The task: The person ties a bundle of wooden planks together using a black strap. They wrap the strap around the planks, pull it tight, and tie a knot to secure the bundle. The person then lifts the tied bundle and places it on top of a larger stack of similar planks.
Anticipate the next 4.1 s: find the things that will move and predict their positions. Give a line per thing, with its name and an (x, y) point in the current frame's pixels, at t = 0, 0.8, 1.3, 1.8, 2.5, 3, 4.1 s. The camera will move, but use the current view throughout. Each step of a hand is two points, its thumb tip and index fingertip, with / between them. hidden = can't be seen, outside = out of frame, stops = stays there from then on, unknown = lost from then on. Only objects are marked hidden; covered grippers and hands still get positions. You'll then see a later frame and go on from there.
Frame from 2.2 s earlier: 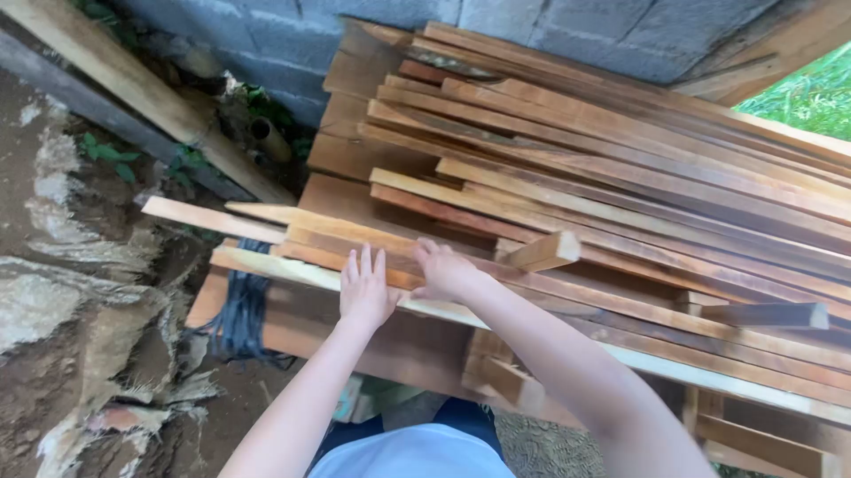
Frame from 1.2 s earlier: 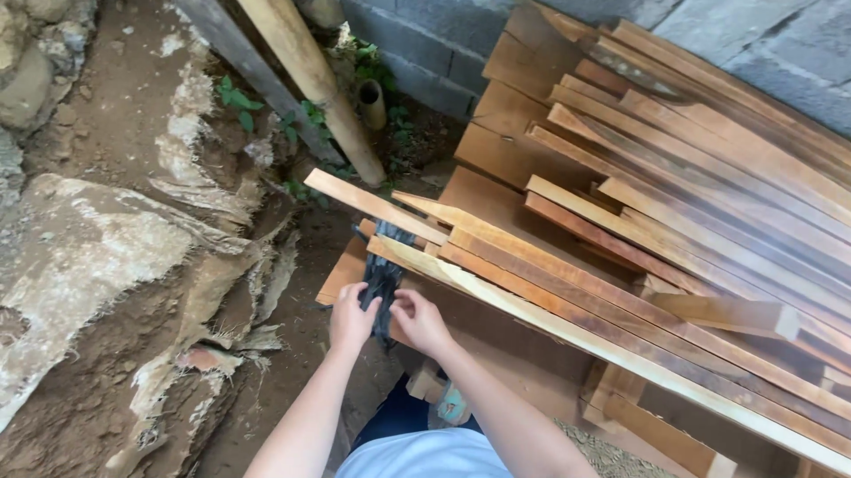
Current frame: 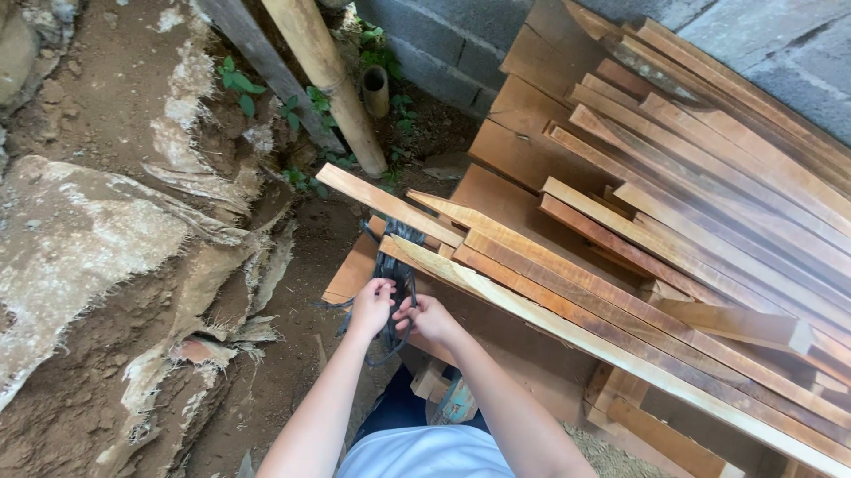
black strap: (396, 305) (548, 256) (563, 271) (613, 371) (648, 398) (633, 377) (634, 290)
left hand: (386, 288)/(395, 285) (443, 311)/(443, 311) (499, 321)/(517, 310) (519, 328)/(532, 325) (571, 385)/(570, 407) (554, 385)/(550, 396) (641, 386)/(621, 391)
right hand: (412, 308)/(402, 307) (546, 268)/(539, 264) (570, 274)/(556, 273) (589, 294)/(571, 283) (640, 352)/(641, 329) (628, 342)/(616, 335) (620, 296)/(607, 290)

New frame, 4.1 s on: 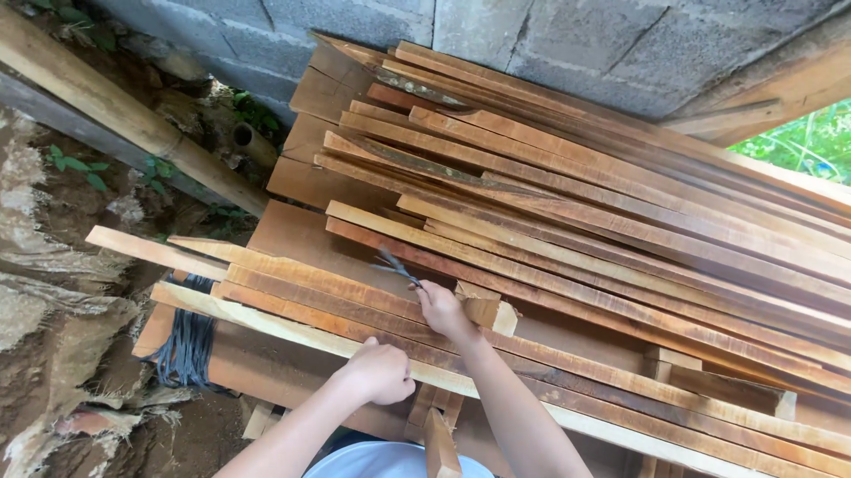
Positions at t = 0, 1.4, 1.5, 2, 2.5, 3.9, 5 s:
black strap: (414, 283) (417, 297) (415, 303) (395, 319) (412, 304) (417, 312) (412, 320)
left hand: (405, 381)/(389, 391) (420, 310)/(415, 303) (419, 317)/(417, 315) (396, 315)/(395, 311) (419, 292)/(423, 286) (417, 312)/(419, 316) (413, 310)/(413, 317)
right hand: (420, 292)/(412, 288) (424, 290)/(429, 287) (420, 296)/(424, 292) (427, 294)/(416, 293) (421, 302)/(415, 306) (419, 302)/(426, 298) (426, 311)/(426, 310)

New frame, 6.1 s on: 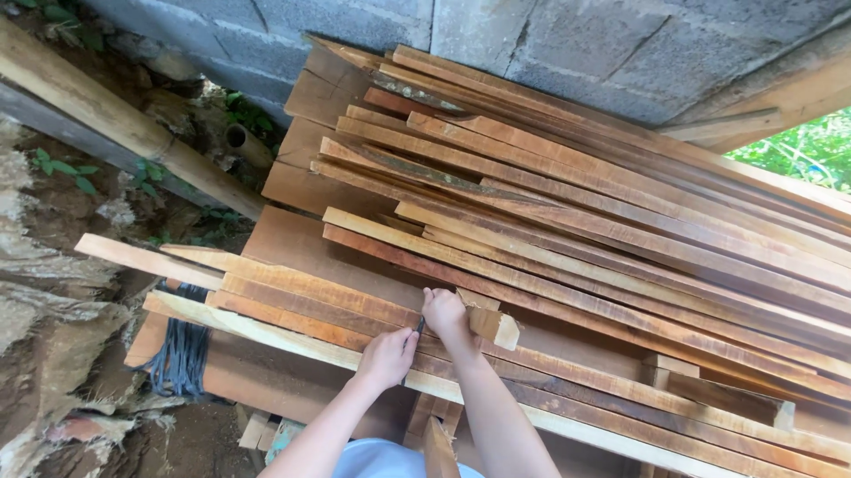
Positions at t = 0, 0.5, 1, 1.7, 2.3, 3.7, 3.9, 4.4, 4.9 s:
left hand: (416, 337)/(407, 352) (423, 312)/(422, 328) (425, 329)/(414, 354) (425, 323)/(426, 343) (420, 333)/(414, 355) (418, 323)/(418, 343) (424, 330)/(418, 353) (424, 334)/(413, 356) (425, 329)/(426, 349)
right hand: (427, 290)/(432, 303) (425, 287)/(421, 308) (419, 287)/(419, 299) (425, 305)/(422, 316) (426, 301)/(421, 316) (420, 286)/(412, 298) (426, 288)/(417, 305) (424, 308)/(423, 322) (428, 297)/(423, 310)

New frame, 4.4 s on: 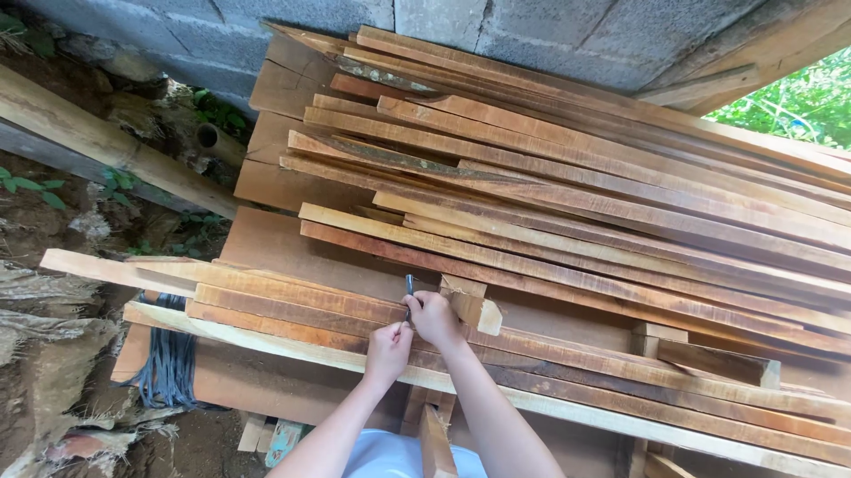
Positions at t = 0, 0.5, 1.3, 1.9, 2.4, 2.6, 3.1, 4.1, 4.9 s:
left hand: (409, 326)/(400, 349) (411, 320)/(414, 340) (411, 310)/(411, 330) stops
right hand: (408, 299)/(408, 314) (412, 287)/(409, 300) (411, 285)/(404, 296) (410, 296)/(406, 297) (405, 280)/(400, 288) (409, 267)/(404, 271) (419, 267)/(426, 251) (405, 269)/(400, 274) (412, 303)/(406, 314)

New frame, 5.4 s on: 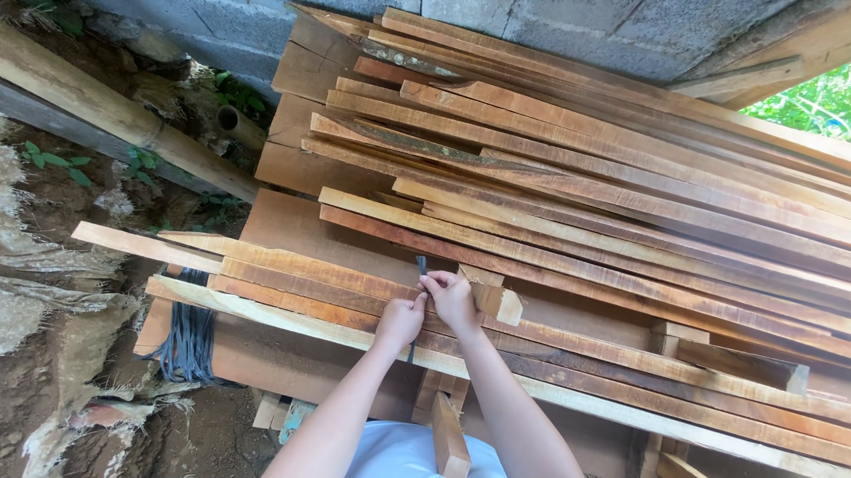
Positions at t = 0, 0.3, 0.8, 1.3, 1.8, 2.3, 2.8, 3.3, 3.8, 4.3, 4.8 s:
left hand: (426, 300)/(425, 325) (409, 294)/(412, 309) (422, 262)/(414, 277) (406, 292)/(399, 310) (424, 291)/(418, 295) (425, 293)/(427, 292) (417, 306)/(416, 303) (421, 303)/(415, 323) (420, 297)/(420, 317) stops
right hand: (422, 281)/(421, 278) (423, 285)/(427, 282) (424, 286)/(418, 289) (429, 283)/(455, 255) (428, 283)/(430, 265) (430, 291)/(427, 288) (420, 285)/(419, 285) (418, 277)/(416, 283) (418, 276)/(419, 277) (429, 288)/(422, 288) (419, 283)/(417, 283)

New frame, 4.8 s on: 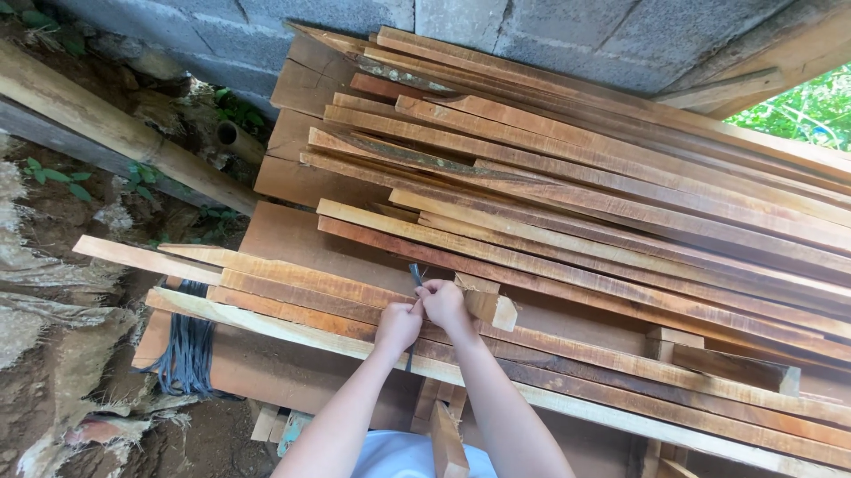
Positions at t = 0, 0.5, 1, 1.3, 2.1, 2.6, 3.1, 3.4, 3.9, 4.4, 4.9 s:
left hand: (423, 306)/(426, 324) (403, 300)/(408, 320) (421, 284)/(426, 275) (412, 295)/(415, 293) (421, 295)/(422, 297) (420, 298)/(422, 296) (423, 299)/(425, 299) (420, 296)/(422, 297) (425, 279)/(417, 292) (424, 269)/(419, 280) (415, 266)/(406, 260)
right hand: (420, 292)/(418, 292) (418, 289)/(426, 287) (427, 291)/(419, 296) (428, 291)/(422, 293) (427, 298)/(426, 293) (430, 296)/(422, 293) (422, 313)/(434, 309) (430, 305)/(431, 303) (433, 303)/(436, 301) (430, 310)/(434, 313) (425, 313)/(436, 305)

